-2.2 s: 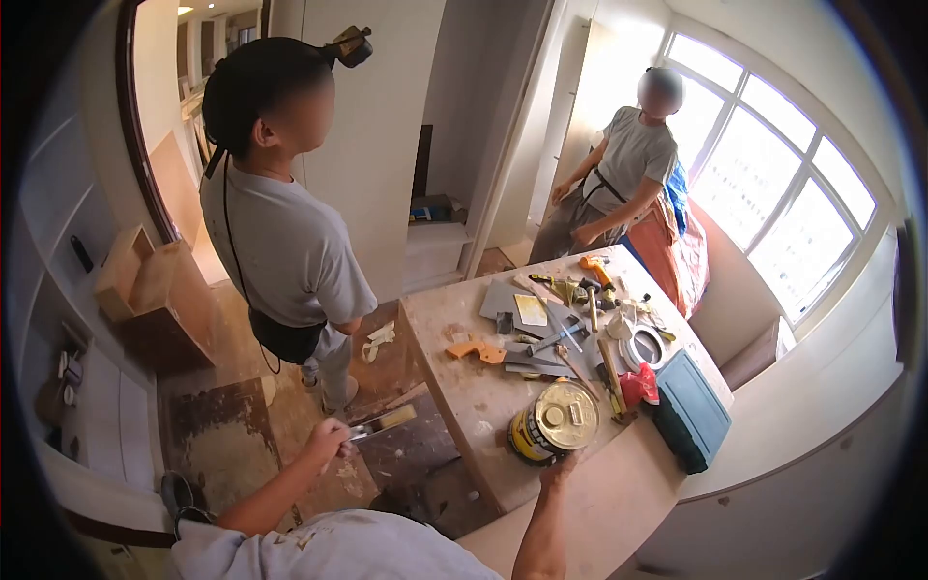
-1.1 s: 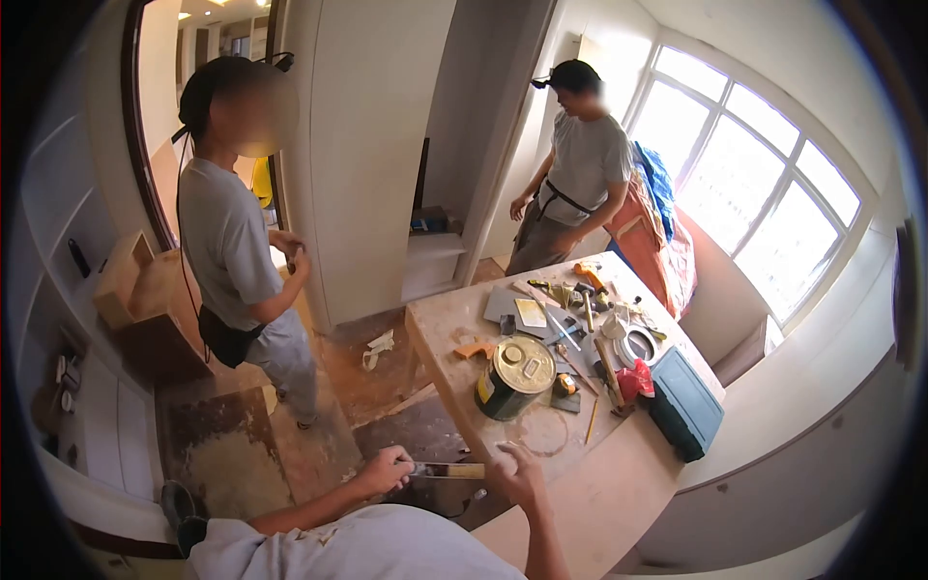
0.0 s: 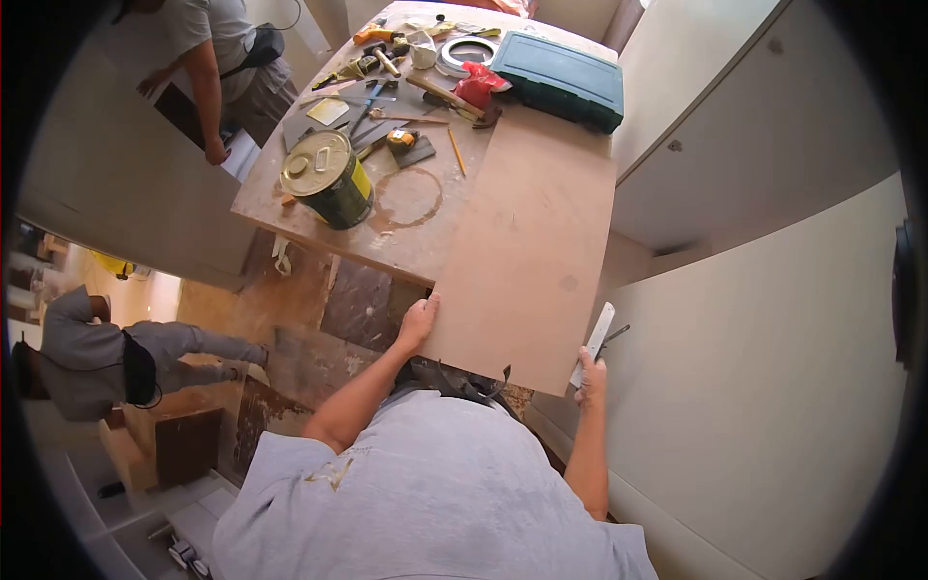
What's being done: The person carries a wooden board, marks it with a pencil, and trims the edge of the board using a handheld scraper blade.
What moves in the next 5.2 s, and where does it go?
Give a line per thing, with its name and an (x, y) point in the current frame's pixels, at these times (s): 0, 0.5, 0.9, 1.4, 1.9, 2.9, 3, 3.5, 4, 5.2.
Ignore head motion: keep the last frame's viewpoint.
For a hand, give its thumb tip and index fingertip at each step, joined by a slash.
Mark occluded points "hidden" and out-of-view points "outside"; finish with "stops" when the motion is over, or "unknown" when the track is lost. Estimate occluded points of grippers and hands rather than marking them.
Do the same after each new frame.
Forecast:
grey hand plane (scraper): (593, 342) (590, 344) (619, 307) (624, 210) (617, 153) (601, 264) (603, 265) (629, 268) (626, 189) (621, 181)
wooden board: (525, 249) (516, 260) (515, 255) (515, 255) (515, 255) (520, 255) (524, 254) (536, 265) stops
left hand: (437, 291)/(433, 307) (426, 292)/(426, 307) (512, 292)/(507, 270) (584, 218)/(574, 193) unknown
right hand: (584, 343)/(583, 346) (579, 346)/(575, 351) (609, 314)/(606, 321) (622, 217)/(613, 223) (620, 153)/(612, 163) (596, 271)/(589, 278) (597, 275)/(597, 282) (622, 277)/(615, 287) (628, 192)/(625, 202) (620, 179)/(621, 189)

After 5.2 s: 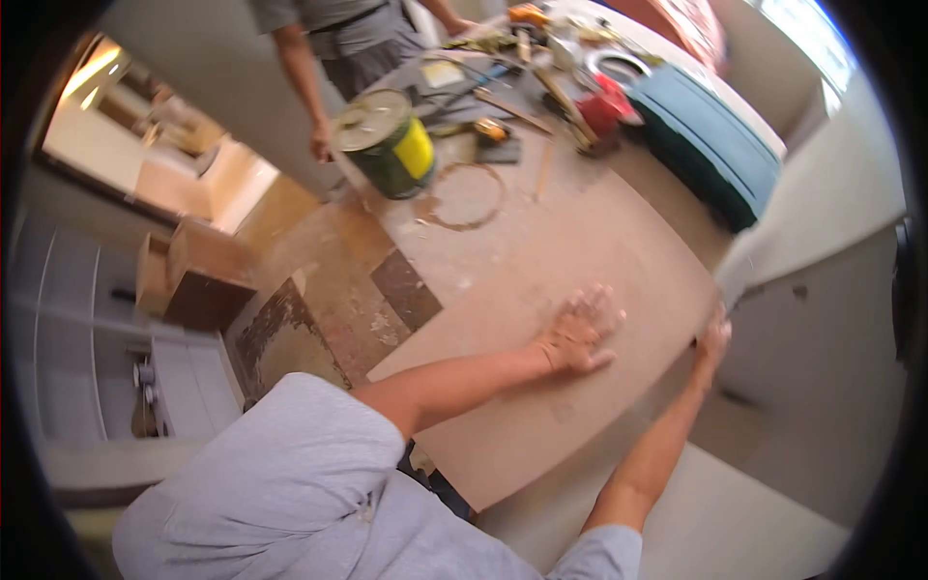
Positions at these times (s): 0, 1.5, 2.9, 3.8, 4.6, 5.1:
grey hand plane (scraper): (721, 302) (446, 362) hidden hidden (343, 374) (358, 406)
wooden work table: (529, 167) (529, 167) (529, 167) (529, 140) (518, 141) (526, 147)
left hand: (610, 351)/(621, 307) (262, 347)/(273, 360) (369, 174)/(390, 178) (371, 168)/(384, 177) (367, 157)/(373, 165) (365, 157)/(367, 164)
right hand: (719, 299)/(717, 310) (432, 369)/(434, 372) (340, 336)/(345, 342) (345, 339)/(344, 343) (343, 372)/(340, 372) (364, 402)/(359, 399)

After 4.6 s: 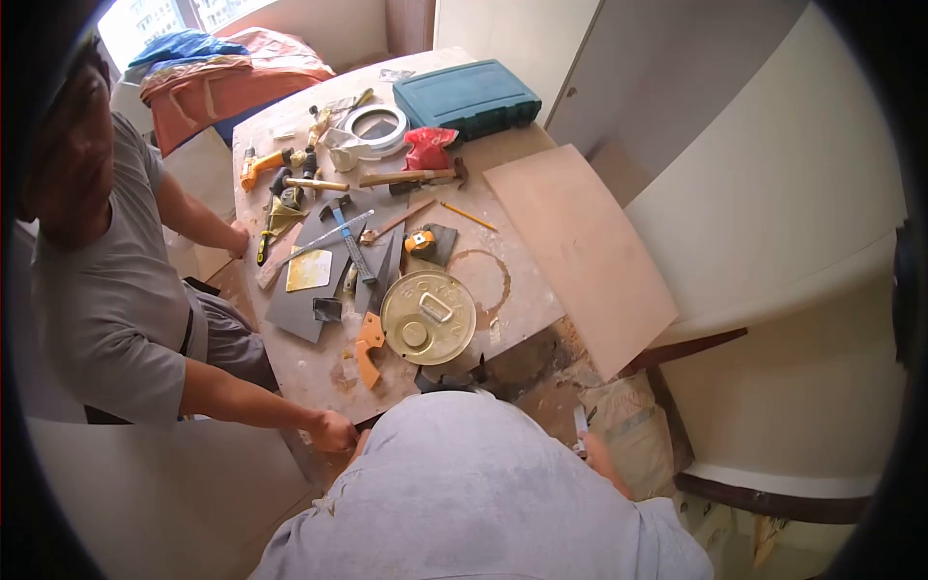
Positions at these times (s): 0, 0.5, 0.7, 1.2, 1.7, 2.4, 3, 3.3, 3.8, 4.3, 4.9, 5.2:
grey hand plane (scraper): (581, 428) (605, 416) (630, 409) (665, 331) (659, 311) (674, 263) (578, 143) (560, 124) (565, 129) (580, 144) (616, 194) (633, 220)
wooden board: (587, 249) (587, 249) (587, 249) (587, 249) (581, 259) (556, 256) stops
wooden work table: (399, 239) (403, 237) (407, 236) (441, 249) stops
left hand: (341, 401)/(352, 398) (339, 404)/(347, 405) (346, 419)/(353, 426) (443, 408)/(447, 411) (590, 337)/(564, 319) (637, 275)/(619, 258) (600, 202)/(581, 188) (600, 202)/(582, 188) (601, 202)/(582, 188) (601, 201)/(583, 187) (603, 200)/(585, 186) (609, 201)/(590, 191)
right hand: (581, 427)/(578, 433) (602, 410)/(597, 418) (621, 408)/(615, 414) (663, 338)/(656, 333) (660, 316)/(651, 313) (678, 273)/(676, 280) (584, 146)/(579, 155) (565, 125)/(559, 133) (570, 131)/(566, 140) (585, 149)/(581, 155) (622, 201)/(617, 203) (640, 229)/(635, 231)

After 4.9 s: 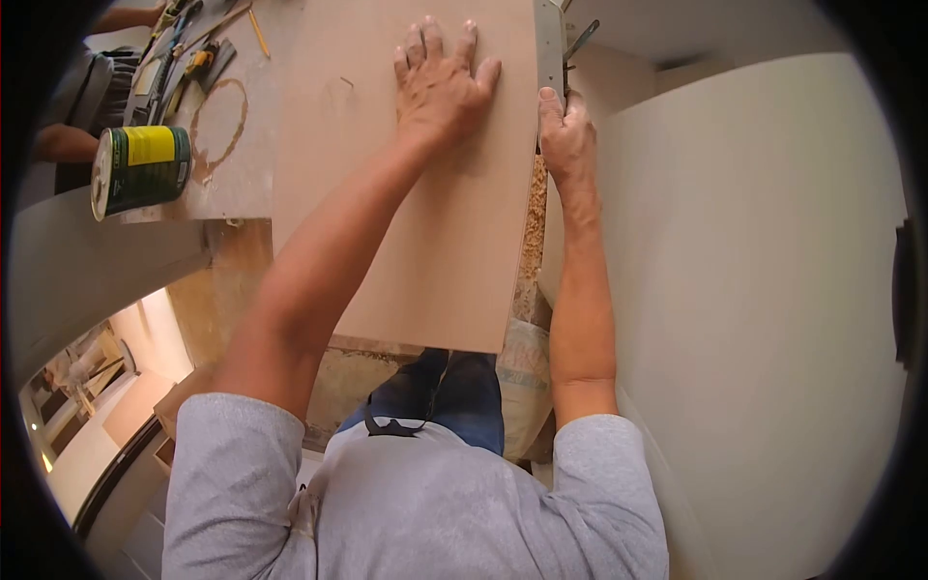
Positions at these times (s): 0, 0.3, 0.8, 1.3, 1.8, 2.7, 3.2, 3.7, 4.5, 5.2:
grey hand plane (scraper): (551, 65) (545, 138) (518, 352) (558, 71) outside (550, 73) (526, 269) (607, 241) outside outside
right hand: (546, 84)/(554, 90) (540, 167)/(546, 167) (506, 377)/(506, 377) (556, 100)/(556, 104) outside (547, 100)/(552, 106) (513, 310)/(525, 300) (577, 278)/(563, 278) outside outside/(553, 6)

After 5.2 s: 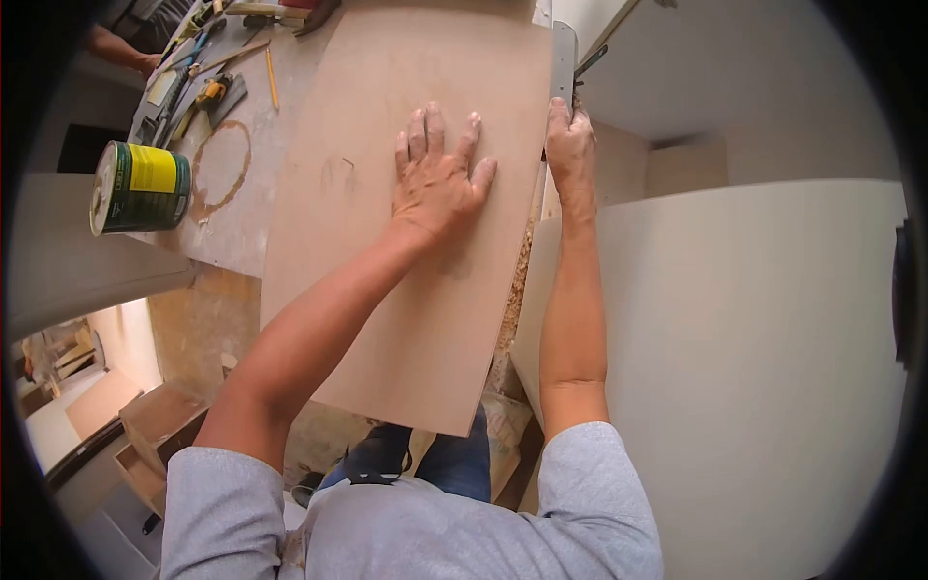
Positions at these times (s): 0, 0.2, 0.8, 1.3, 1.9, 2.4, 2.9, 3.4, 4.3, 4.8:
grey hand plane (scraper): (563, 80) (558, 113) (513, 307) (494, 416) (553, 152) (570, 13) (566, 52) (547, 156) (540, 425) (528, 339)
right hand: (559, 94)/(558, 101) (552, 133)/(555, 140) (501, 344)/(509, 339) (485, 445)/(483, 444) (548, 183)/(546, 189) (566, 17)/(573, 37) (559, 67)/(567, 79) (538, 183)/(549, 188) (516, 454)/(515, 451) (514, 373)/(503, 374)

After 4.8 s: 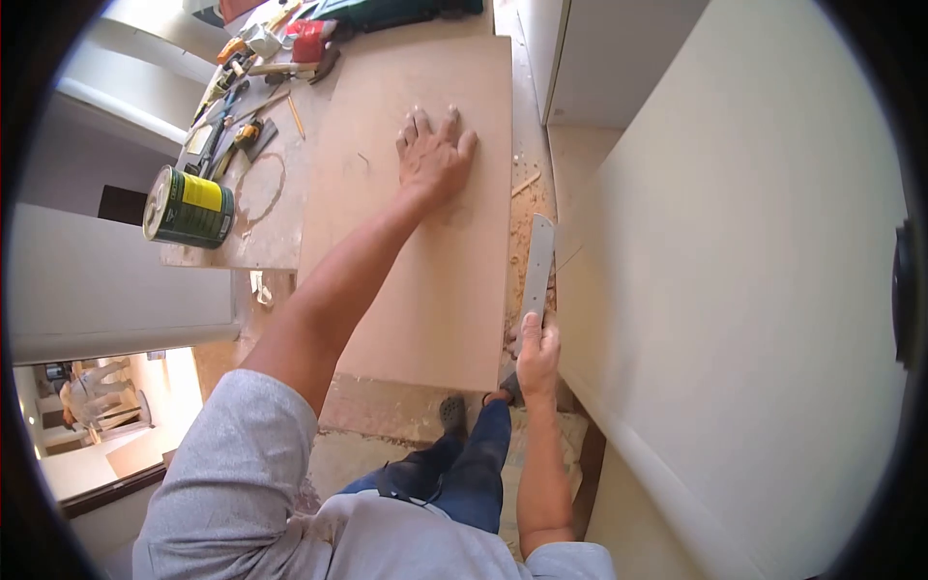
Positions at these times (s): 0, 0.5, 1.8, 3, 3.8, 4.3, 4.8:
grey hand plane (scraper): (538, 277) (520, 118) (513, 156) (536, 428) (533, 438) (547, 420) (557, 416)
wooden board: (410, 196) (410, 196) (410, 196) (410, 196) (399, 191) (341, 118) (332, 115)
left hand: (470, 129)/(448, 100) (467, 128)/(446, 100) (469, 131)/(449, 102) (503, 252)/(497, 205) (394, 366)/(410, 321) (222, 291)/(291, 190) (216, 260)/(287, 159)
right hand: (531, 310)/(523, 320) (515, 135)/(525, 148) (511, 182)/(521, 186) (537, 442)/(522, 449) (534, 452)/(523, 461) (548, 435)/(536, 444) (556, 432)/(546, 442)

